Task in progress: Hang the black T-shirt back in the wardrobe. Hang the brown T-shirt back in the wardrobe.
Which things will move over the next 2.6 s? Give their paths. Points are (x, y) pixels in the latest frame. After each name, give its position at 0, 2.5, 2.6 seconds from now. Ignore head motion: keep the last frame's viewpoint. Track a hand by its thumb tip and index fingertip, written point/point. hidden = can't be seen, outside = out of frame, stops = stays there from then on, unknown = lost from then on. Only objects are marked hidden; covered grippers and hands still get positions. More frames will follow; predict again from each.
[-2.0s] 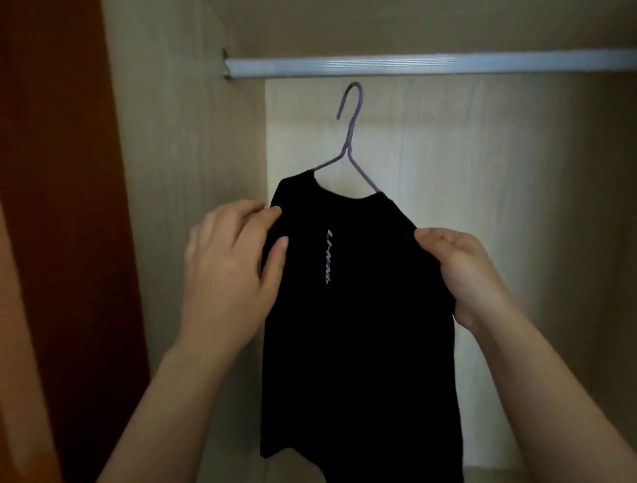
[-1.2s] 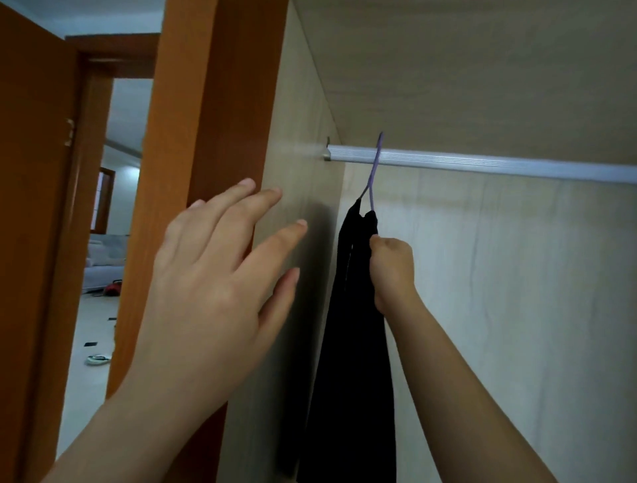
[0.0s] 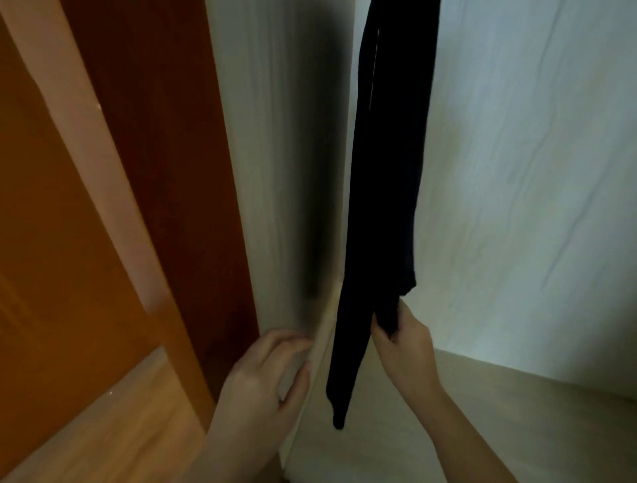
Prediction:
right hand: (373, 314)/(375, 311) outside unknown

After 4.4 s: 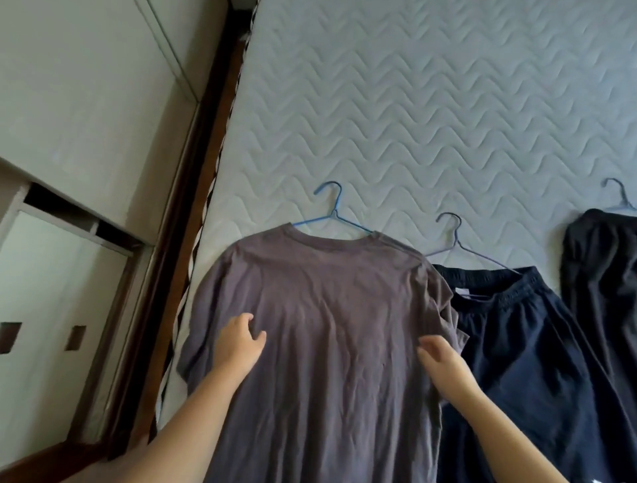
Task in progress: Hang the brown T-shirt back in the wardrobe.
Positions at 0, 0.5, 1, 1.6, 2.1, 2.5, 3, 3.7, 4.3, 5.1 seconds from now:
brown T-shirt on blue hanger: (328, 359) (329, 352) (327, 359) (321, 425) outside outside outside outside outside hidden
left hand: (263, 328)/(248, 313) (284, 304)/(257, 271) (275, 289)/(249, 270) (196, 354)/(196, 351) outside outside unknown
right hand: (418, 350)/(417, 340) (392, 251)/(400, 242) (396, 271)/(397, 271) (477, 386)/(487, 400) outside outside unknown

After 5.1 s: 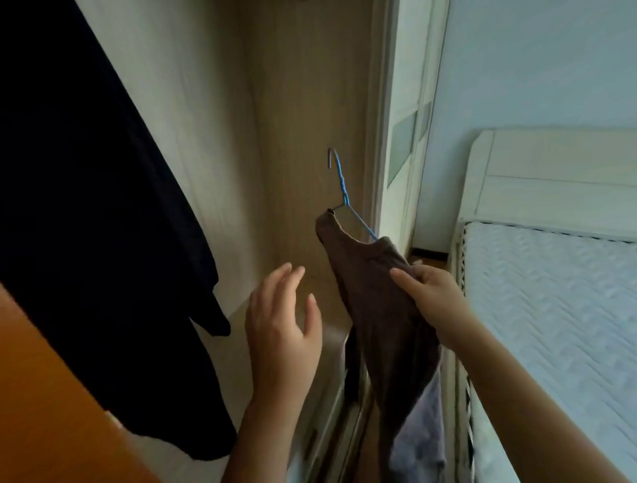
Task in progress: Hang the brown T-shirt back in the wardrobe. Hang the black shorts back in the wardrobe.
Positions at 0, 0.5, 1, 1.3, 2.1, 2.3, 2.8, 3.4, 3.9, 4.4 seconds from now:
brown T-shirt on blue hanger: (393, 344) (304, 196) (221, 155) (173, 146) (208, 166) (220, 168) (258, 186) (258, 186) (258, 186) hidden
left hand: (307, 291)/(300, 267) (197, 149)/(175, 110) (131, 132)/(82, 48) (129, 139)/(101, 57) (181, 221)/(140, 189) (215, 255)/(184, 235) (290, 300)/(282, 281) outside outside outside
right hand: (387, 267)/(387, 286) (298, 135)/(298, 157) (194, 18)/(188, 55) outside (212, 163)/(220, 164) (251, 210)/(254, 211) (343, 262)/(339, 260) outside outside unknown

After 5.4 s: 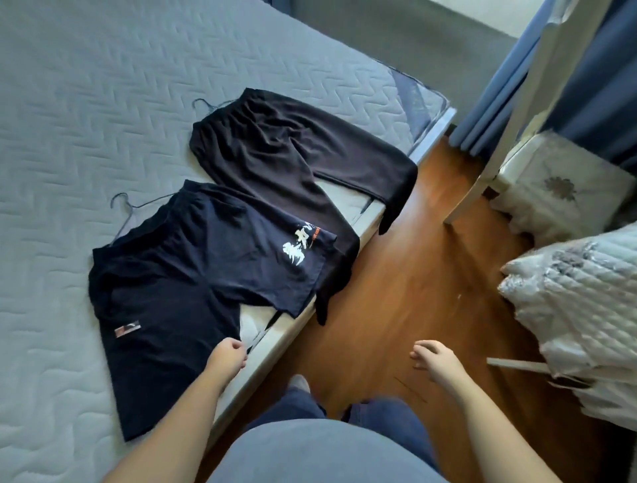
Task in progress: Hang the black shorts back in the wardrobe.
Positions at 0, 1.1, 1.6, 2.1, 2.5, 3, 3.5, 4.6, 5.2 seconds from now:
black printed shorts on purple hanger: (204, 279) (204, 279) (210, 277) (211, 272) (219, 275) (252, 273) (254, 282) outside outside
left hand: (238, 350)/(247, 352) (163, 302)/(162, 304) (101, 282)/(86, 290) (100, 274)/(95, 284) (93, 289)/(92, 300) (138, 321)/(140, 326) (161, 451)/(162, 456) unknown
right hand: (418, 352)/(414, 349) (279, 202)/(278, 206) (197, 185)/(198, 181) (198, 191)/(205, 189) (211, 185)/(219, 186) (252, 186)/(256, 184) (203, 204)/(207, 199) outside outside

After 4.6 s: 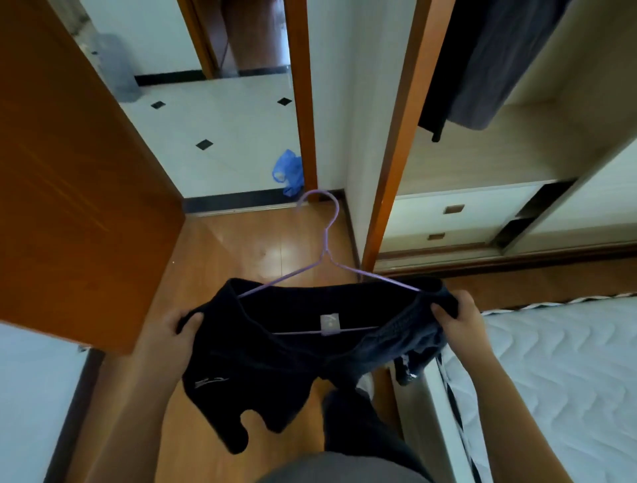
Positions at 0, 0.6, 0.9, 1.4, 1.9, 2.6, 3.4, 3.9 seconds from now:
black printed shorts on purple hanger: (314, 359) (407, 203) (462, 191) (528, 182) outside outside outside outside
left hand: (201, 311)/(205, 316) (334, 151)/(341, 153) (407, 140)/(411, 142) (510, 109)/(511, 112) outside/(635, 1) outside outside outside
right hand: (432, 304)/(439, 301) (508, 203)/(517, 201) (576, 233)/(578, 237) outside outside outside outside outside

